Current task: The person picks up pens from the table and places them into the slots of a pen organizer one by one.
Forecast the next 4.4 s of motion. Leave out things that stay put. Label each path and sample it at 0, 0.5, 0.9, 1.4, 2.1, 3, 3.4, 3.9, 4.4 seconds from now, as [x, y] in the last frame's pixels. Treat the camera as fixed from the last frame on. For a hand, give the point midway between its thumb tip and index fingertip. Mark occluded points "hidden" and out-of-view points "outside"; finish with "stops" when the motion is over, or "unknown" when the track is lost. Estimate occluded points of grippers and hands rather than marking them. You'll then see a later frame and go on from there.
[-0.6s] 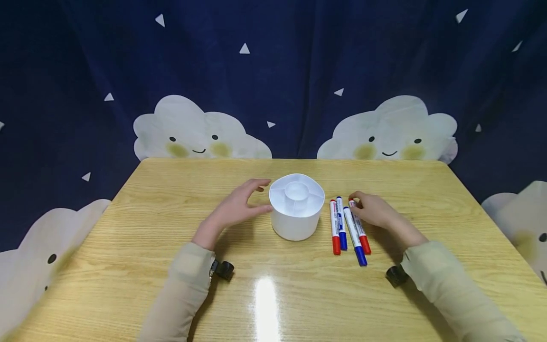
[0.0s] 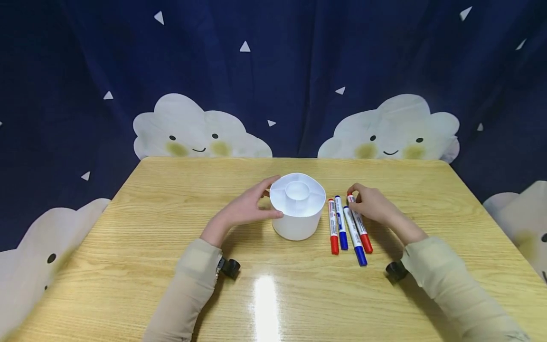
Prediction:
red-capped white marker: [360, 224] [358, 200] [352, 187] [341, 168] [323, 147] [303, 154] [300, 161] [297, 166] [297, 169]
right hand: [351, 198] [351, 175] [348, 161] [341, 142] [333, 121] [310, 133] [305, 145] [299, 157] [297, 166]

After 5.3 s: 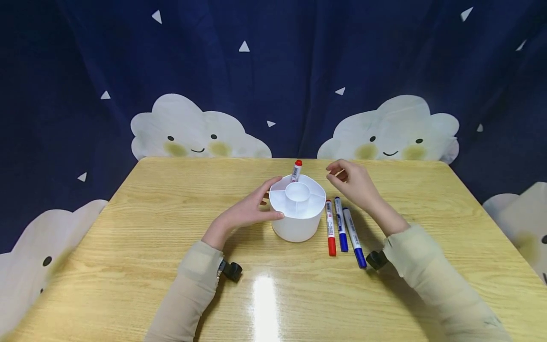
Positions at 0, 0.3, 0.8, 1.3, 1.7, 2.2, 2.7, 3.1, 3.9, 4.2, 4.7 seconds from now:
blue-capped white marker: [341, 224] [341, 224] [341, 224] [339, 224] [341, 218] [344, 200] [345, 175] [343, 157] [323, 165] [316, 170] [310, 176]
right hand: [330, 173] [335, 186] [336, 198] [332, 198] [335, 190] [341, 172] [352, 146] [352, 128] [329, 141] [320, 153] [313, 167]

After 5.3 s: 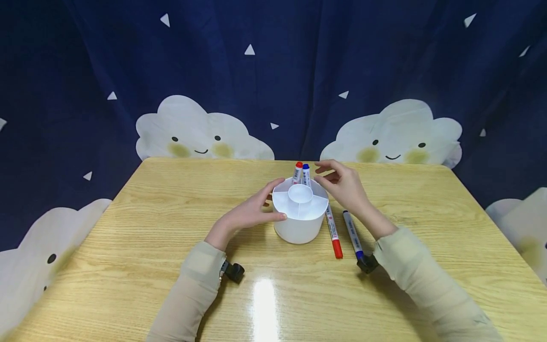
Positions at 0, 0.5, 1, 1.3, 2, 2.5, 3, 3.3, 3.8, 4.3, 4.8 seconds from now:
blue-capped white marker: [355, 239] [355, 239] [355, 239] [356, 242] [362, 236] [362, 217] [354, 191] [346, 178] [333, 160] [318, 167] [310, 177]
right hand: [318, 171] [334, 189] [348, 211] [347, 218] [349, 211] [351, 191] [351, 164] [349, 151] [345, 133] [328, 143] [317, 158]

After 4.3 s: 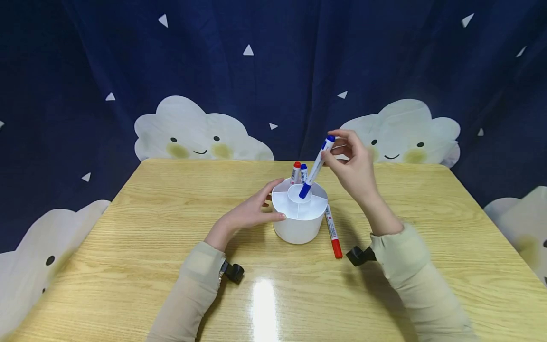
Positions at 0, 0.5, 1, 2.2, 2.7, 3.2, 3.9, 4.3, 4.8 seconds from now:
blue-capped white marker: [317, 167] [309, 178] [306, 186] stops
red-capped white marker: [333, 232] [333, 232] [333, 232] [333, 232] [333, 232] [333, 232] [335, 231] [340, 225] [345, 215]
right hand: [327, 144] [317, 158] [308, 174] [321, 171] [333, 181] [329, 197] [329, 205] [334, 198] [341, 188]

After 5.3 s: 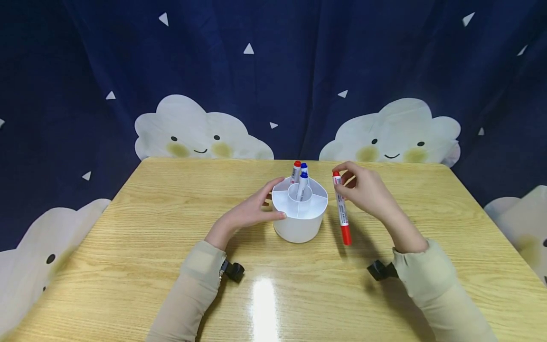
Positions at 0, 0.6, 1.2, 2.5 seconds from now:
red-capped white marker: [342, 208] [327, 197] [311, 178] [295, 202]
right hand: [337, 180] [325, 167] [317, 152] [298, 196]

